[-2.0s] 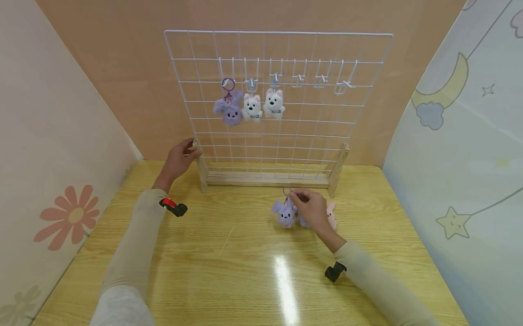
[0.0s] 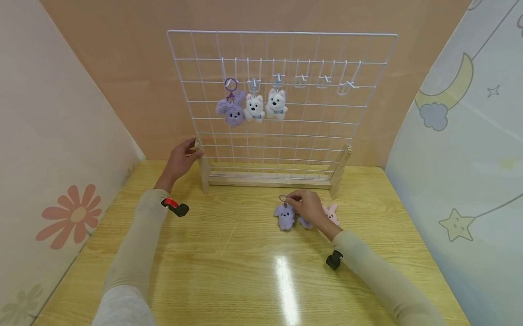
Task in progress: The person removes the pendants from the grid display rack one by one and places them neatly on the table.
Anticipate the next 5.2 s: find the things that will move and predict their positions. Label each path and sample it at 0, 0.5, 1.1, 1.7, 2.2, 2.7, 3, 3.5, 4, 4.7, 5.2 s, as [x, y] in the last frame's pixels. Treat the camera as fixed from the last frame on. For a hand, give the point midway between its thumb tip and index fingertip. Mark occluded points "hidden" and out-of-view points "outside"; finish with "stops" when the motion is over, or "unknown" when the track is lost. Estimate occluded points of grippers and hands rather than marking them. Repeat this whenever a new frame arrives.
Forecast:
right hand: [290, 201] [289, 203] [292, 197] [295, 172] [298, 143] [296, 112] [291, 98] [286, 84] [283, 81] stops

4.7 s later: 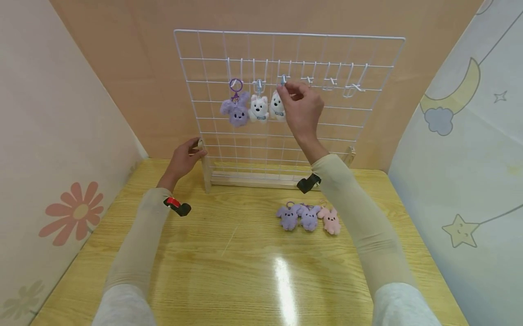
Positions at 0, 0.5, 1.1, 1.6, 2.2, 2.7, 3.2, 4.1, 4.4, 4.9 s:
white plush dog pendant: [278, 105] [278, 105] [278, 106] [280, 109] [284, 124] [285, 140] [283, 153] [278, 181] [276, 188] [273, 202]
right hand: [285, 82] [285, 82] [286, 85] [289, 88] [292, 104] [292, 124] [290, 141] [285, 171] [283, 179] [278, 194]

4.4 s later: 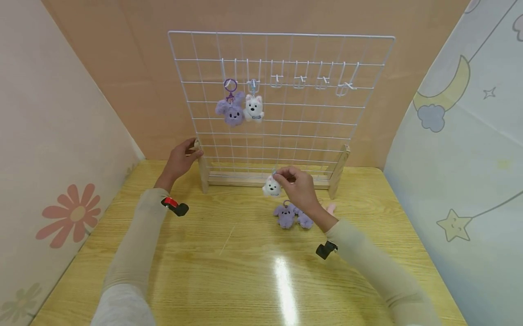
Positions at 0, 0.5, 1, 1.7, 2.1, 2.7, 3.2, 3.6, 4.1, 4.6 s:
white plush dog pendant: [272, 187] [270, 200] [267, 210] [263, 215] [264, 214] stops
right hand: [278, 178] [274, 192] [271, 202] [267, 211] [268, 207] [268, 203] [267, 203] [267, 203] [271, 194] [271, 177]

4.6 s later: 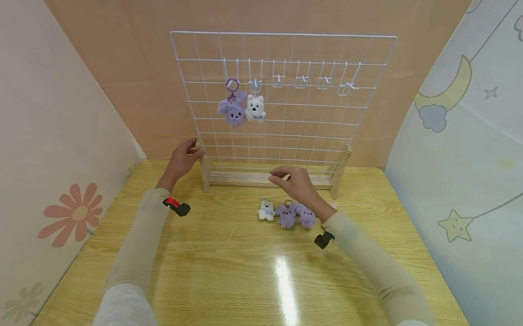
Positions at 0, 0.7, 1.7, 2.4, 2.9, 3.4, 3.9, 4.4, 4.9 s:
white plush dog pendant: [256, 108] [256, 108] [256, 108] [256, 108] [251, 109] [252, 108] [254, 108] [253, 111] [256, 119]
right hand: [273, 177] [273, 131] [260, 91] [257, 90] [259, 88] [261, 89] [263, 89] [263, 92] [263, 100]

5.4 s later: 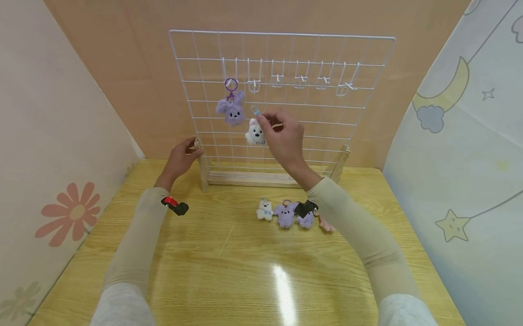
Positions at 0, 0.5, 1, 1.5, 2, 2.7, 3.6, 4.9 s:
white plush dog pendant: [255, 132] [257, 156] [256, 175] [253, 186] [250, 198] [247, 212] stops
right hand: [261, 116] [262, 142] [260, 163] [257, 176] [254, 189] [249, 205] [248, 205] [251, 201]

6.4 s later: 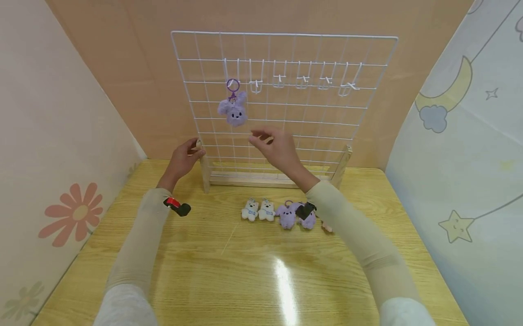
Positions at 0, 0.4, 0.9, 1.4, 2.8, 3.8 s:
right hand: [252, 134] [251, 111] [245, 94] [240, 87] [239, 85] [239, 90]

